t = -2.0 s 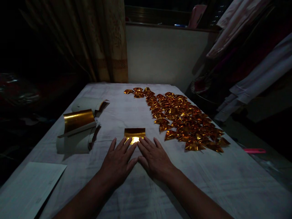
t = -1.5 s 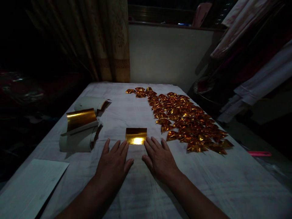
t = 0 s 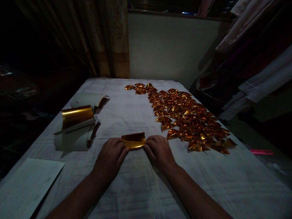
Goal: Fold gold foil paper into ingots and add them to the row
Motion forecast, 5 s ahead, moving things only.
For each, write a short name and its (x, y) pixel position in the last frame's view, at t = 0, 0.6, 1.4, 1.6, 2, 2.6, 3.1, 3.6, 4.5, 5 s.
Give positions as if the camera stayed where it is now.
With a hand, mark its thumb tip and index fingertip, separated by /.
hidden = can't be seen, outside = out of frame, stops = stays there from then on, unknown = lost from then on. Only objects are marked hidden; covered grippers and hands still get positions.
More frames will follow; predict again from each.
gold foil paper sheet: (134, 142) (133, 141) (134, 141) (133, 141) (134, 141) (133, 140) (133, 140) (133, 141) (136, 141) (134, 153)
left hand: (127, 148)/(126, 151) (126, 144)/(122, 150) (126, 145)/(122, 150) (125, 145)/(125, 145) (131, 152)/(139, 146) (115, 155)/(126, 150) (115, 158)/(127, 150) (126, 148)/(124, 153) (123, 140)/(124, 141) (124, 143)/(127, 132)
right hand: (145, 145)/(145, 146) (145, 141)/(147, 145) (144, 140)/(147, 144) (145, 141)/(146, 143) (145, 141)/(146, 143) (147, 140)/(145, 140) (133, 162)/(133, 145) (146, 141)/(145, 138) (144, 145)/(143, 138) (150, 140)/(146, 131)

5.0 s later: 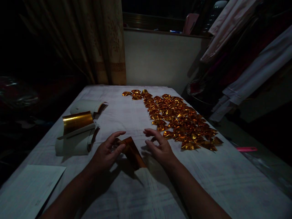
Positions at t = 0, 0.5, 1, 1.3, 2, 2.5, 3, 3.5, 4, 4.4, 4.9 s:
gold foil paper sheet: (132, 153) (127, 171) (135, 151) (136, 145) (132, 149) (132, 146) stops
left hand: (124, 144)/(126, 135) (127, 152)/(129, 131) (134, 167)/(135, 148) (133, 159)/(137, 147) (128, 160)/(132, 159) (125, 155)/(123, 156) (123, 152)/(125, 148) (134, 163)/(138, 157) (127, 162)/(131, 161) (121, 164)/(124, 162) (126, 154)/(124, 146)
right hand: (146, 140)/(143, 133) (135, 153)/(131, 153) (143, 145)/(141, 145) (146, 145)/(143, 144) (142, 156)/(139, 154) (142, 150)/(145, 152) (142, 148)/(144, 151) (143, 148)/(143, 145) (131, 165)/(128, 152) (138, 166)/(139, 148) (139, 164)/(138, 149)

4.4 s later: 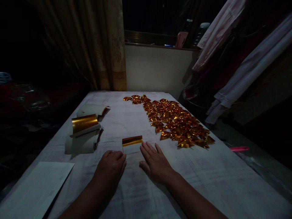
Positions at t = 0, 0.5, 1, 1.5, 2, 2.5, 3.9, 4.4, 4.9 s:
gold foil paper sheet: (132, 145) (132, 144) (133, 145) (134, 144) (132, 150) (135, 150) (137, 149) (137, 148) (135, 146)
left hand: (124, 160)/(127, 159) (128, 152)/(126, 145) (127, 153)/(127, 146) (126, 145)/(124, 147) (127, 142)/(123, 140) (125, 144)/(121, 134) (133, 159)/(136, 147) (132, 155)/(135, 152) (128, 151)/(131, 147)
right hand: (139, 162)/(139, 147) (140, 160)/(138, 147) (142, 150)/(141, 138) (143, 147)/(141, 146) (143, 146)/(141, 144) (146, 142)/(144, 143) (146, 152)/(142, 148) (142, 155)/(140, 154) (144, 149)/(142, 150)

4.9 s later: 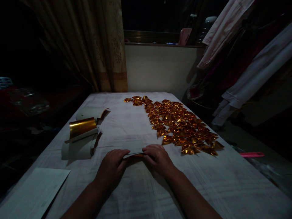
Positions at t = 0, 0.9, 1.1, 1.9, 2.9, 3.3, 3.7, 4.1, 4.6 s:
left hand: (127, 158)/(130, 152) (125, 152)/(128, 149) (125, 152)/(128, 149) (125, 154)/(127, 154) (140, 174)/(143, 157) (141, 174)/(143, 155) (141, 175)/(142, 156) (142, 175)/(143, 155) (129, 182)/(128, 160)
right hand: (145, 156)/(142, 157) (144, 152)/(142, 153) (143, 152)/(141, 153) (143, 152)/(142, 153) (143, 151)/(142, 152) (143, 150)/(143, 152) (145, 150)/(142, 146) (139, 167)/(137, 151) (137, 168)/(139, 151)

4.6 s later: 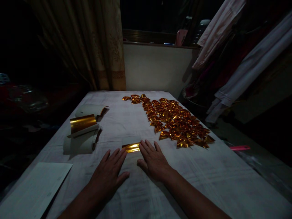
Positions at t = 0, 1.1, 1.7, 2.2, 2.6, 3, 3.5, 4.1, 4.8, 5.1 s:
left hand: (128, 173)/(128, 154) (127, 168)/(127, 154) (121, 161)/(121, 150) (130, 162)/(131, 148) (126, 159)/(130, 151) (127, 155)/(130, 152) (131, 155)/(129, 155) (130, 154)/(129, 157) stops
right hand: (136, 161)/(138, 145) (139, 162)/(139, 146) (138, 162)/(138, 147) (139, 161)/(139, 146) (138, 155)/(140, 141) (137, 153)/(134, 148) (132, 153)/(131, 152) (133, 154)/(132, 153) (135, 152)/(135, 155) (136, 152)/(136, 154)

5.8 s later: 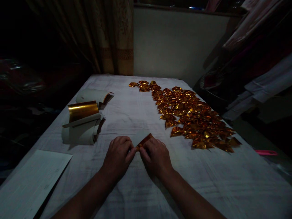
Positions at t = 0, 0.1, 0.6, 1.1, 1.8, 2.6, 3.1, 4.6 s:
left hand: (135, 148)/(132, 152) (135, 147)/(131, 152) (134, 148)/(131, 152) (133, 149)/(134, 149) (135, 149)/(138, 149) (133, 149)/(138, 148) (133, 149)/(137, 148) (137, 154)/(141, 148)
right hand: (142, 147)/(143, 150) (142, 147)/(143, 150) (142, 147)/(144, 151) (144, 149)/(142, 150) (141, 148)/(142, 149) (144, 149)/(142, 150) (143, 150)/(141, 150) (150, 148)/(144, 144)

